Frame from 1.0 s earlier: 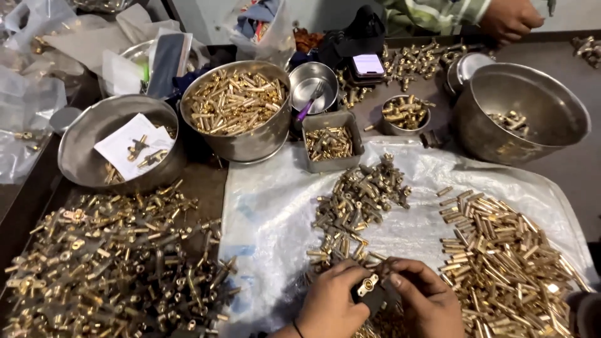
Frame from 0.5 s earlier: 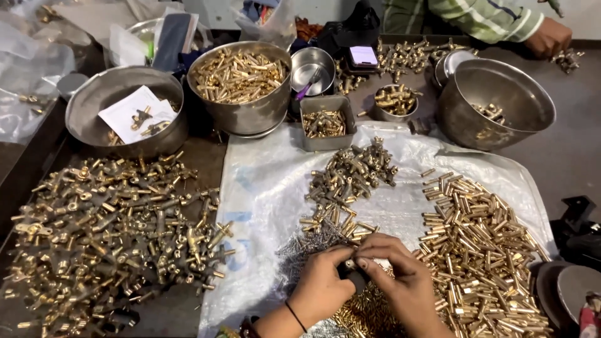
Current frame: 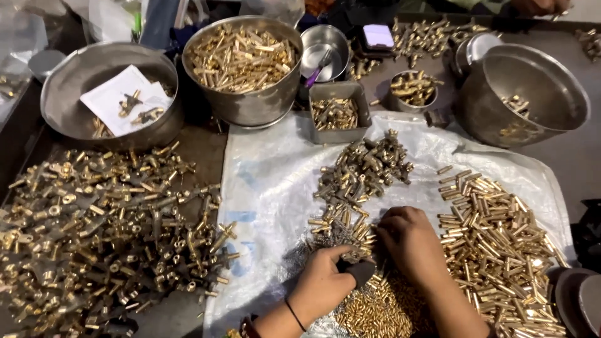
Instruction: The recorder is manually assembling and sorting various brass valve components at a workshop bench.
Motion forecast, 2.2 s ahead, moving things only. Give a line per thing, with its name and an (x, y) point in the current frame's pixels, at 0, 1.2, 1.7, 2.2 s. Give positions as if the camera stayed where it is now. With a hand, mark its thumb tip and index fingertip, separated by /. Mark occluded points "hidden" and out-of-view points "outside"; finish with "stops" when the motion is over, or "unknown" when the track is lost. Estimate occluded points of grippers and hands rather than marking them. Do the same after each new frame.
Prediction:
brass valve body with flange: (348, 260) (379, 268) (367, 276) (352, 265)
left hand: (360, 274)/(362, 257) (388, 288)/(386, 281) (358, 266)/(369, 272) (353, 232)/(362, 269)
right hand: (379, 231)/(382, 222) (399, 262)/(390, 249) (408, 275)/(406, 261) (391, 263)/(391, 249)

